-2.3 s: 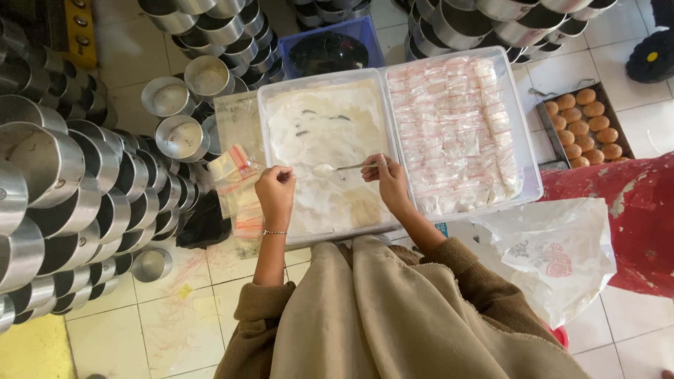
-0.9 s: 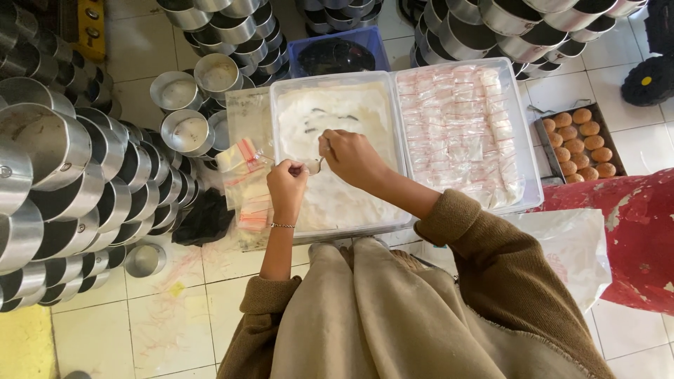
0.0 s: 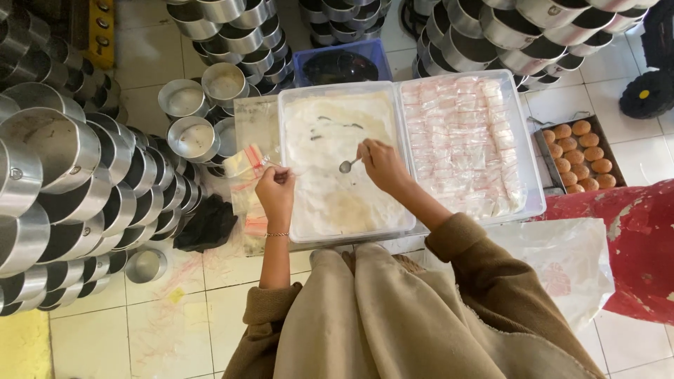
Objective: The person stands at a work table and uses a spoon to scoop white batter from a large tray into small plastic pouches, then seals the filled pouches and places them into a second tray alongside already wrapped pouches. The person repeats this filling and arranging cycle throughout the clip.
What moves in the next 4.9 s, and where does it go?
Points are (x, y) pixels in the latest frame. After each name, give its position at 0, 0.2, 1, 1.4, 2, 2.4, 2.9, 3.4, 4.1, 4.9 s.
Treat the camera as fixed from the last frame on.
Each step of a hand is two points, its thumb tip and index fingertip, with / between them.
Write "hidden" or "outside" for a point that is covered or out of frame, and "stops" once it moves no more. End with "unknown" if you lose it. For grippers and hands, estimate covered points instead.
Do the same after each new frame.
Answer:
metal spoon: (356, 160) (343, 172) (367, 159) (346, 169) (354, 155) (360, 152) (348, 145) (328, 159) (366, 209) (369, 209)
small clear zip pouch: (294, 176) (293, 175) (307, 174) (302, 174) (303, 174) (314, 172) (316, 169) (317, 168) (321, 162) (356, 177)
left hand: (291, 171)/(287, 172) (291, 170)/(286, 172) (303, 169)/(300, 170) (296, 169)/(293, 169) (298, 169)/(293, 171) (311, 168)/(306, 166) (312, 165)/(309, 162) (314, 165)/(312, 160) (315, 156)/(318, 154) (349, 165)/(350, 164)
right hand: (360, 146)/(362, 157) (357, 164)/(352, 174) (403, 150)/(388, 159) (370, 158)/(359, 166) (389, 146)/(373, 153) (397, 131)/(382, 146) (370, 114)/(364, 135) (332, 148)/(332, 150) (381, 228)/(383, 228) (363, 160)/(363, 161)

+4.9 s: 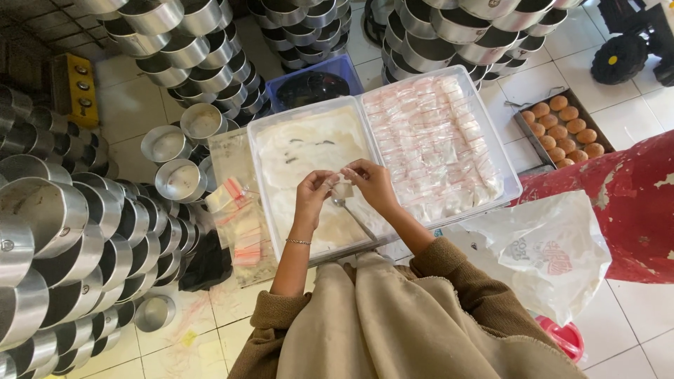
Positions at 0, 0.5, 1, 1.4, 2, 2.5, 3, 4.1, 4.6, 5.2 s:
small clear zip pouch: (341, 187) (349, 188) (390, 192) (465, 164) (441, 165) (446, 165) hidden hidden hidden hidden
small clear zip pouch: hidden hidden hidden hidden hidden hidden hidden hidden (248, 227) (273, 221)
left hand: (333, 177)/(334, 176) (342, 174)/(344, 178) (390, 176)/(387, 176) (430, 169)/(432, 164) (428, 175)/(433, 168) (432, 173)/(438, 166) (384, 157)/(384, 152) (228, 264)/(227, 260) (243, 262)/(242, 258) (272, 233)/(276, 222)
right hand: (345, 170)/(346, 171) (355, 175)/(354, 175) (392, 191)/(393, 192) (473, 160)/(473, 158) (455, 162)/(454, 158) (452, 157)/(458, 155) (404, 141)/(405, 133) (257, 224)/(246, 230) (262, 222)/(258, 219) (276, 223)/(276, 217)

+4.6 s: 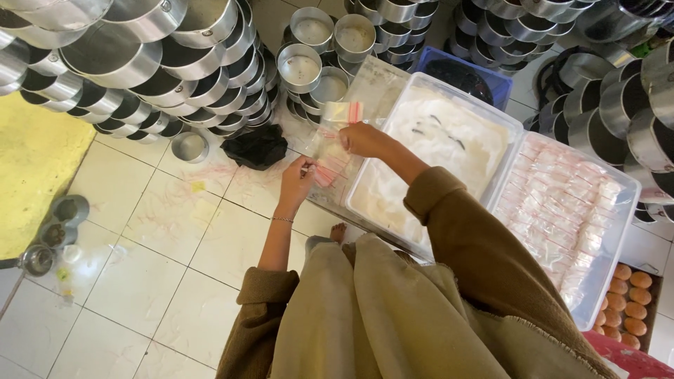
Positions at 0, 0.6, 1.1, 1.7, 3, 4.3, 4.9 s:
small clear zip pouch: (336, 146) (369, 159) (360, 146) (351, 156) (434, 195) (442, 198) (444, 196)
left hand: (313, 168)/(315, 164) (355, 167)/(362, 162) (352, 150)/(354, 149) (344, 153)/(340, 153) (436, 190)/(432, 192) (443, 194)/(441, 193) (446, 190)/(441, 183)
right hand: (349, 152)/(348, 147) (378, 162)/(382, 158) (368, 139)/(374, 136) (354, 160)/(360, 151) (444, 197)/(446, 198) (447, 201)/(451, 198) (448, 195)/(452, 199)

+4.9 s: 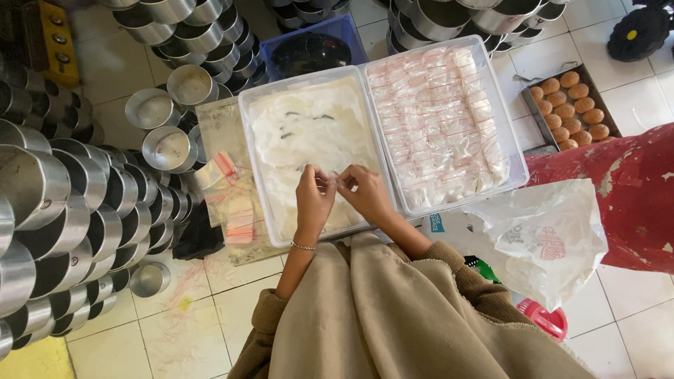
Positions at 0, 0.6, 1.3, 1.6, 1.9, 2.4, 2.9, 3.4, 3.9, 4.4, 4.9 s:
metal spoon: (357, 207) (357, 207) (348, 172) (341, 144) (319, 161) (339, 156) (333, 158) (312, 161) (303, 168) (305, 163) (374, 146)
small clear zip pouch: (335, 183) (333, 185) (284, 194) (277, 196) (276, 195) (282, 186) (298, 178) (299, 170) (302, 170) (301, 169) (300, 177)
left hand: (333, 177)/(324, 175) (331, 182)/(326, 182) (282, 190)/(274, 196) (273, 194)/(269, 201) (272, 193)/(269, 199) (280, 185)/(278, 187) (295, 174)/(291, 176) (297, 167)/(294, 168) (300, 166)/(296, 166) (301, 165)/(295, 164) (296, 170)/(295, 171)
right hand: (337, 180)/(343, 180) (344, 186)/(349, 179) (363, 167)/(356, 166) (359, 135)/(350, 139) (337, 146)/(328, 155) (367, 138)/(355, 148) (360, 137)/(349, 148) (320, 146)/(323, 149) (304, 162)/(303, 154) (309, 160)/(310, 156) (391, 139)/(386, 144)

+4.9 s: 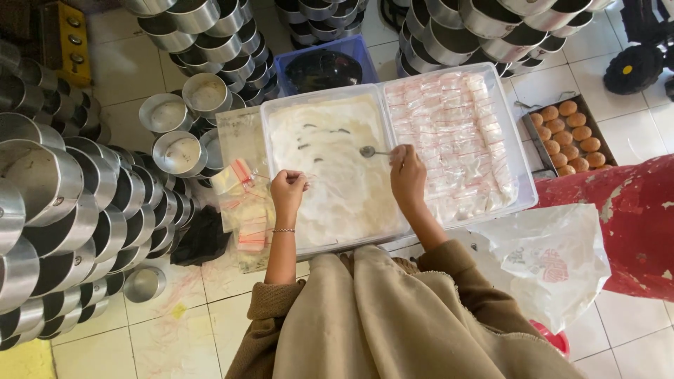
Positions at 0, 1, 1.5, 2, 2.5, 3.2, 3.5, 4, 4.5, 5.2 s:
metal spoon: (383, 154) (358, 140) (342, 161) (324, 163) (305, 173) (350, 207) stops
small clear zip pouch: (306, 181) (302, 181) (307, 177) (305, 177) (304, 180) (325, 178) (342, 181) (355, 184) (368, 185) (431, 186)
left hand: (303, 174)/(301, 176) (298, 175)/(297, 176) (303, 168)/(297, 170) (302, 172)/(296, 172) (302, 173)/(301, 172) (318, 168)/(321, 169) (333, 170)/(337, 170) (344, 173)/(345, 174) (359, 174)/(358, 172) (419, 173)/(420, 175)
right hand: (400, 149)/(395, 153) (395, 133)/(381, 139) (376, 143)/(365, 151) (342, 147)/(338, 152) (319, 176)/(309, 170) (360, 199)/(365, 190) (351, 179)/(355, 175) (360, 172)/(362, 172) (372, 176)/(373, 176) (440, 180)/(436, 178)

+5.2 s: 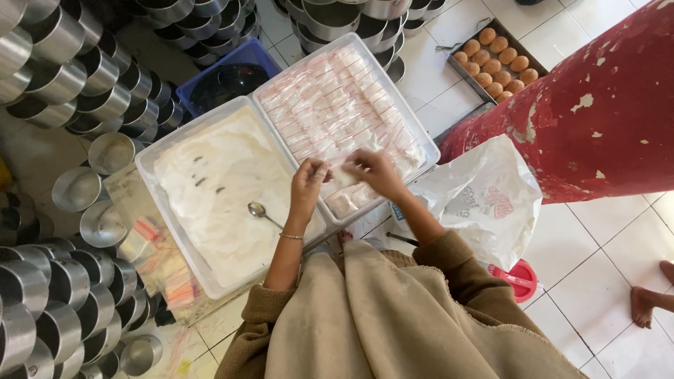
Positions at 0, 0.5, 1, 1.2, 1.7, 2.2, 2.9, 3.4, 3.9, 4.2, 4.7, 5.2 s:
small clear zip pouch: (341, 175) (380, 161) (372, 159) (368, 160) (372, 159) (369, 159) hidden hidden hidden hidden hidden hidden
small clear zip pouch: hidden hidden hidden hidden hidden hidden hidden hidden hidden hidden (170, 256) (190, 257)
left hand: (325, 167)/(326, 168) (377, 182)/(376, 160) (371, 189)/(377, 185) (372, 178)/(371, 172) (363, 159)/(356, 140) (360, 153)/(352, 143) (223, 209)/(219, 207) (185, 276)/(179, 273) (174, 276)/(161, 270) (181, 270)/(162, 268) (165, 264)/(163, 265) (192, 249)/(197, 246)
right hand: (346, 167)/(344, 166) (385, 147)/(384, 146) (376, 156)/(378, 150) (373, 157)/(374, 148) (376, 168)/(389, 152) (381, 167)/(379, 158) (266, 219)/(269, 217) (197, 252)/(199, 249) (182, 247)/(178, 240) (183, 243)/(181, 239) (181, 251)/(188, 248) (188, 257)/(189, 251)

